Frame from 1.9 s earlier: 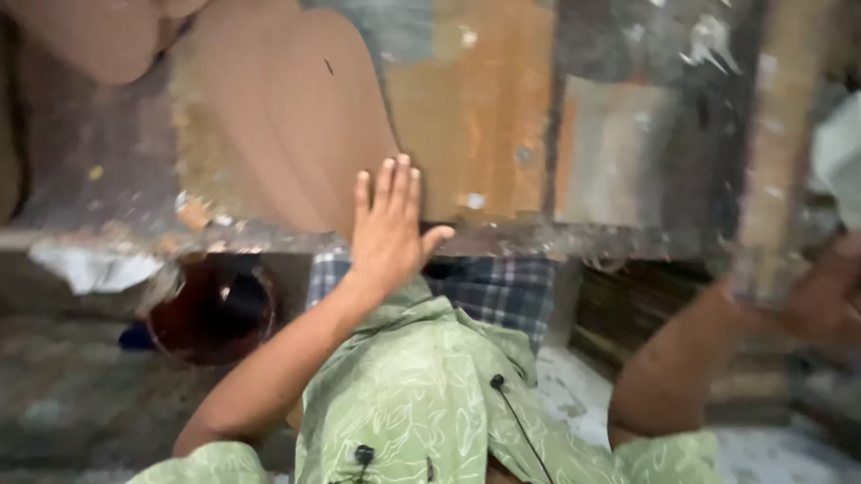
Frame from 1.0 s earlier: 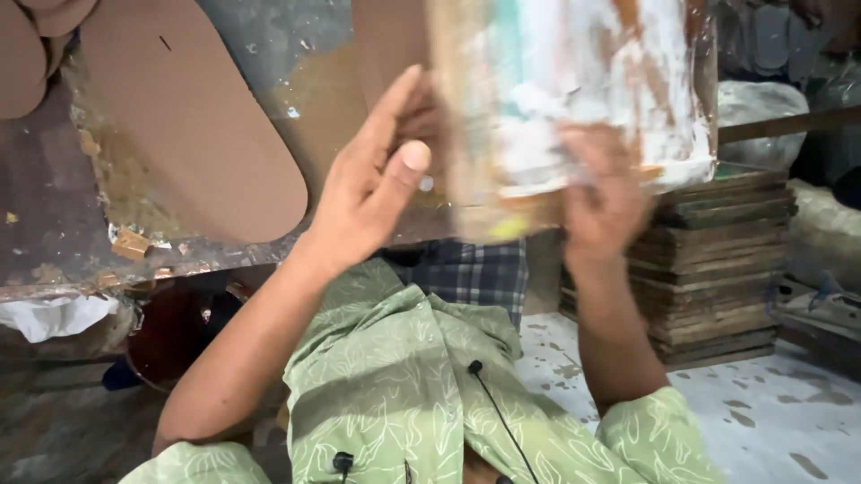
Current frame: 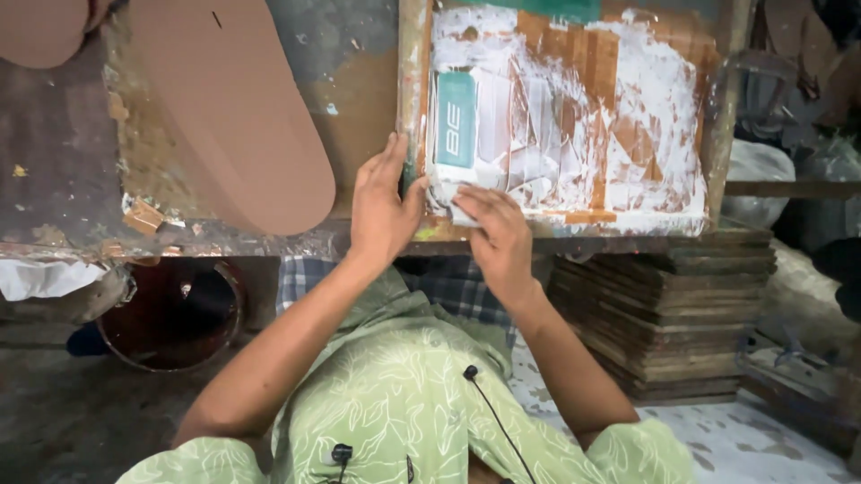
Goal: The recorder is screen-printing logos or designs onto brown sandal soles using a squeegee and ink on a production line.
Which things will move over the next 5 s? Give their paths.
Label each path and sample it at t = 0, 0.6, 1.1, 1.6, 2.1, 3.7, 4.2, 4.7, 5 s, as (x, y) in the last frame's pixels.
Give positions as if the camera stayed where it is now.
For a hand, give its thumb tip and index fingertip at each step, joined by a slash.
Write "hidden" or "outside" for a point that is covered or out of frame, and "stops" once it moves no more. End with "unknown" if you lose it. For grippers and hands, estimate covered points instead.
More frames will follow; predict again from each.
wooden screen-printing frame: (568, 97) (666, 112) (742, 90) (745, 142) (745, 174) (675, 110) (782, 98) (778, 134) (777, 159)
small ink-covered squeegee: (464, 199) (741, 188) (784, 154) (831, 187) (839, 210) (721, 187) (787, 185) (856, 183) outside
brown sandal sole: hidden (457, 79) (310, 44) outside stops
brown sandal sole: (239, 97) (239, 97) (239, 97) (401, 68) (465, 82) (454, 77) (196, 22) (45, 36) (45, 36)
brown sandal sole: hidden hidden hidden (244, 107) (244, 107) (244, 107) (244, 107) (342, 110) (461, 58)
left hand: (424, 182)/(400, 134) (426, 82)/(411, 66) (193, 70)/(139, 55) (491, 199)/(467, 129) (517, 256)/(512, 182) (405, 61)/(372, 43) (135, 57)/(142, 56) (467, 229)/(425, 162) (533, 174)/(514, 95)
right hand: (479, 226)/(460, 198) (748, 248)/(779, 222) (764, 270)/(787, 257) (833, 249)/outside (833, 265)/outside (717, 236)/(742, 233) (811, 252)/(836, 242) outside outside

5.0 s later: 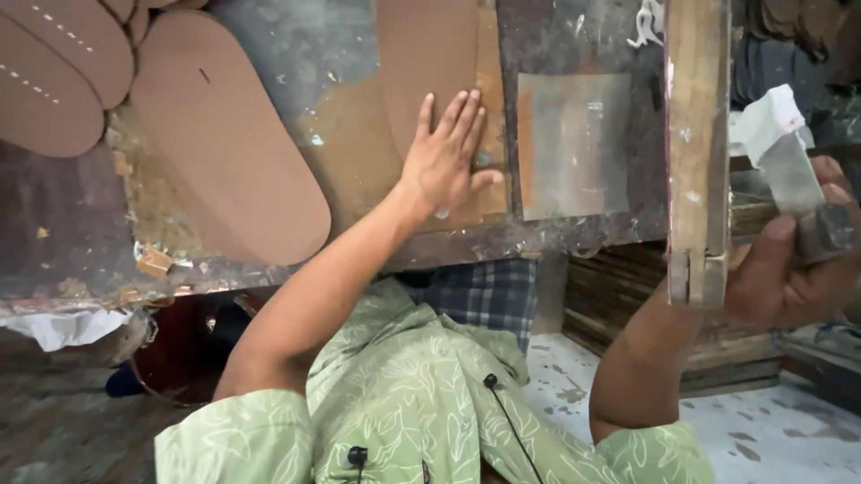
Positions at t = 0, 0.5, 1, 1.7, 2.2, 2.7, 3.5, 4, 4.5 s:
wooden screen-printing frame: (698, 134) (626, 115) (530, 100) (537, 87) (659, 101) (743, 99) (727, 141) (601, 109) (545, 96)
small ink-covered squeegee: (791, 168) (650, 154) (462, 165) (465, 202) (750, 166) (807, 154) (824, 162) (602, 182) (481, 155)
brown sandal sole: (428, 74) (443, 85) hidden hidden (428, 86) hidden hidden hidden hidden
brown sandal sole: (231, 137) (231, 137) (231, 137) (231, 137) (231, 137) (231, 137) (452, 82) (442, 88) hidden
left hand: (502, 173)/(478, 103) (488, 201)/(479, 126) (405, 184)/(374, 151) (412, 178)/(387, 137) (395, 84)/(381, 78) (284, 10)/(263, 8) (519, 187)/(501, 120) (479, 214)/(464, 133) (415, 164)/(387, 148)
right hand: (793, 221)/(827, 187) (675, 187)/(689, 160) (460, 174)/(449, 167) (474, 216)/(456, 193) (754, 217)/(787, 193) (807, 231)/(788, 240) (828, 215)/(851, 184) (617, 192)/(631, 160) (499, 170)/(481, 151)

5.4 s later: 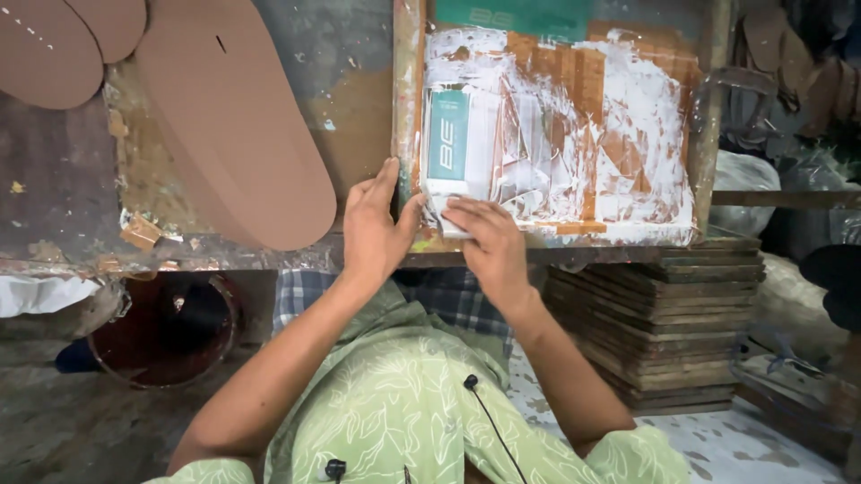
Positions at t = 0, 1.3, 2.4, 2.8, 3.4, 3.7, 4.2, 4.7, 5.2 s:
wooden screen-printing frame: (558, 108) (745, 118) (711, 178) (573, 130) (575, 129) (591, 129) (711, 130) (743, 100) (744, 164)
small ink-covered squeegee: (457, 215) (804, 181) (796, 211) (504, 231) (462, 207) (495, 215) (785, 215) (811, 207) (824, 218)
brown sandal sole: (238, 116) (238, 116) (482, 106) hidden hidden hidden (462, 95) hidden hidden
brown sandal sole: hidden hidden (257, 136) (257, 136) (257, 136) (257, 136) (257, 136) (257, 136) (423, 107)
right hand: (467, 235)/(446, 208) (783, 267)/(777, 276) (773, 262)/(797, 238) (511, 248)/(498, 225) (474, 216)/(460, 206) (519, 244)/(508, 220) (780, 266)/(814, 239) (800, 256)/(813, 238) (832, 269)/outside

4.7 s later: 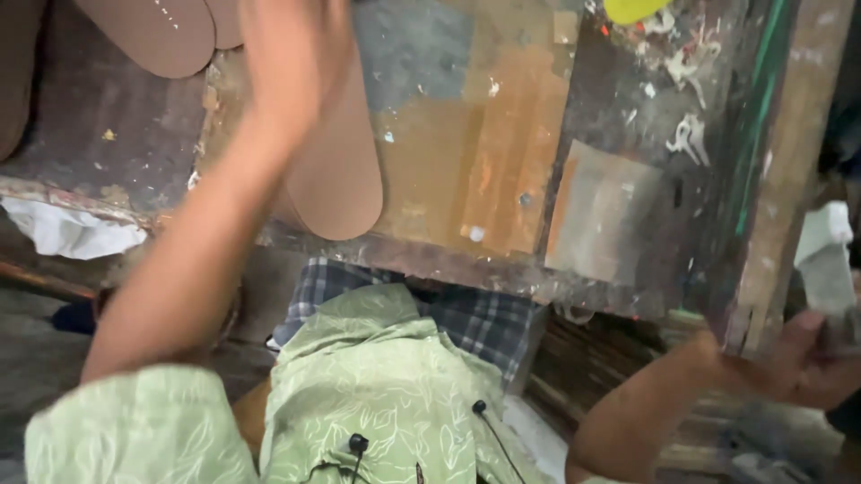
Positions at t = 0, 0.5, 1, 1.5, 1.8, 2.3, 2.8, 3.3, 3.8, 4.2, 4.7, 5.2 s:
wooden screen-printing frame: (780, 168) (772, 225) (783, 235) (614, 176) (607, 176) (614, 182) (606, 172) (613, 164) (635, 160) (755, 200) (753, 218) (751, 234)
small ink-covered squeegee: (829, 269) (838, 283) (857, 276) (585, 154) (567, 178) (547, 235) (524, 247) (523, 148) (536, 230) (831, 298) (833, 280) (835, 264)
brown sandal sole: (334, 134) (478, 127) (522, 126) hidden hidden hidden hidden hidden hidden (528, 141) hidden hidden
brown sandal sole: hidden (339, 117) (339, 117) (339, 117) (339, 117) (339, 117) (339, 117) (339, 117) (339, 117) (339, 117) (339, 117) (480, 119)
left hand: (363, 49)/outside (528, 243)/(518, 182) (544, 287)/(544, 224) (462, 197)/(459, 184) (460, 206)/(455, 181) (478, 207)/(468, 184) (472, 218)/(452, 180) (467, 221)/(457, 180) (501, 221)/(484, 172) (509, 121)/(497, 110) (307, 30)/(275, 14) (532, 225)/(519, 161)
right hand: (815, 311)/(827, 298) (841, 329)/outside (847, 321)/outside (590, 176)/(588, 150) (582, 187)/(564, 169) (540, 243)/(559, 221) (521, 261)/(511, 242) (525, 159)/(515, 147) (550, 254)/(544, 226) (800, 351)/(824, 335) unknown

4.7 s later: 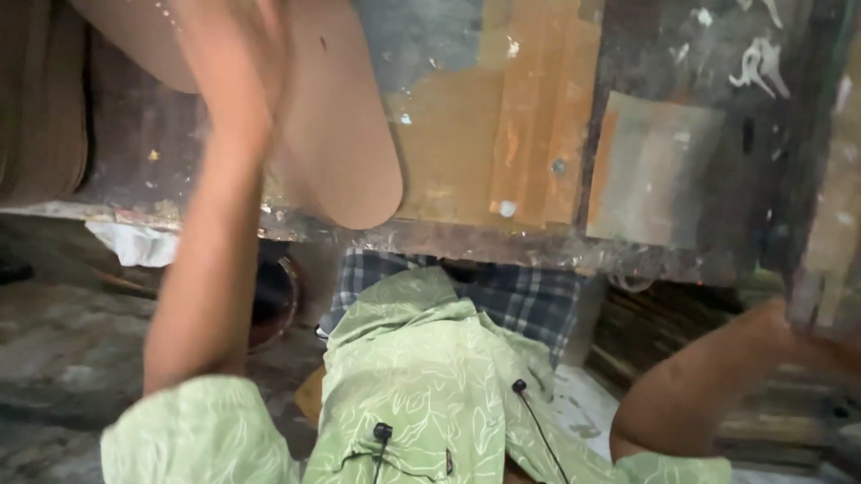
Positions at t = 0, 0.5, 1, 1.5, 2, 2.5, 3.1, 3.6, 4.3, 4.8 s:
wooden screen-printing frame: (797, 164) (797, 182) (785, 191) (625, 130) (635, 127) (700, 137) (828, 171) (791, 165) (820, 205) (814, 198)
small ink-covered squeegee: outside outside outside (532, 219) (519, 154) (649, 199) outside outside outside outside
brown sandal sole: (334, 108) (481, 84) (522, 96) (526, 94) (530, 92) (536, 90) (418, 70) hidden hidden hidden
brown sandal sole: hidden (336, 95) (336, 95) (336, 95) (336, 95) (336, 95) (336, 95) (344, 113) (534, 100) (537, 99)
left hand: (278, 14)/(246, 2) (543, 194)/(526, 125) (558, 253)/(555, 187) (482, 178)/(455, 147) (475, 196)/(460, 153) (542, 171)/(545, 126) (354, 40)/(354, 55) (453, 217)/(415, 159) (551, 265)/(554, 195) (553, 229)/(559, 167)

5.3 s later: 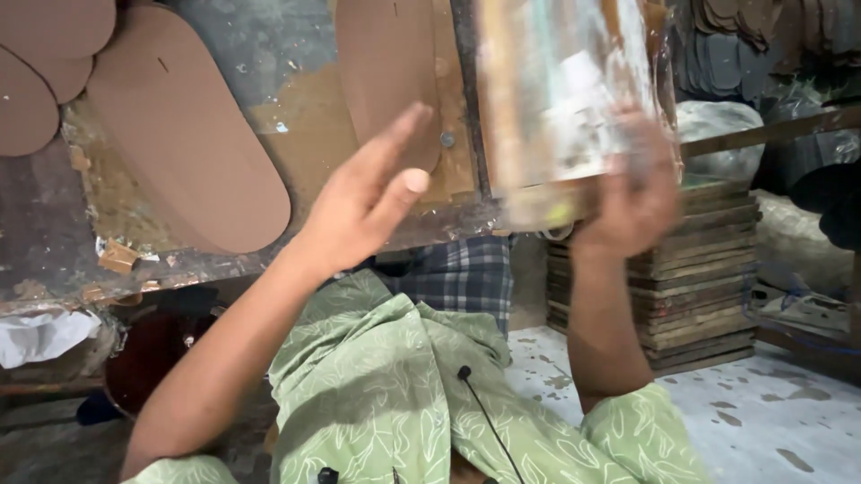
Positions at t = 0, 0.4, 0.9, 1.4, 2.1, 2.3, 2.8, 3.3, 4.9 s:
wooden screen-printing frame: (576, 74) (491, 70) (486, 75) (496, 65) (639, 42) (661, 38) (612, 72) (630, 101) hidden
small ink-covered squeegee: (595, 110) (440, 187) (396, 82) (436, 175) (556, 138) (582, 130) (698, 93) (708, 113) hidden
brown sandal sole: (387, 78) hidden hidden hidden (212, 50) (59, 75) outside stops
brown sandal sole: (188, 129) (188, 129) (188, 129) (188, 129) (188, 129) (188, 129) (323, 66) (382, 78) (421, 69)
left hand: (431, 195)/(421, 127) (369, 162)/(342, 144) (373, 190)/(341, 151) (386, 181)/(360, 137) (105, 41)/(120, 62) (42, 103)/outside (426, 172)/(392, 110) (452, 231)/(437, 168) (412, 68)/(380, 57)
right hand: (611, 160)/(614, 129) (448, 194)/(434, 180) (415, 103)/(399, 92) (456, 192)/(439, 168) unknown

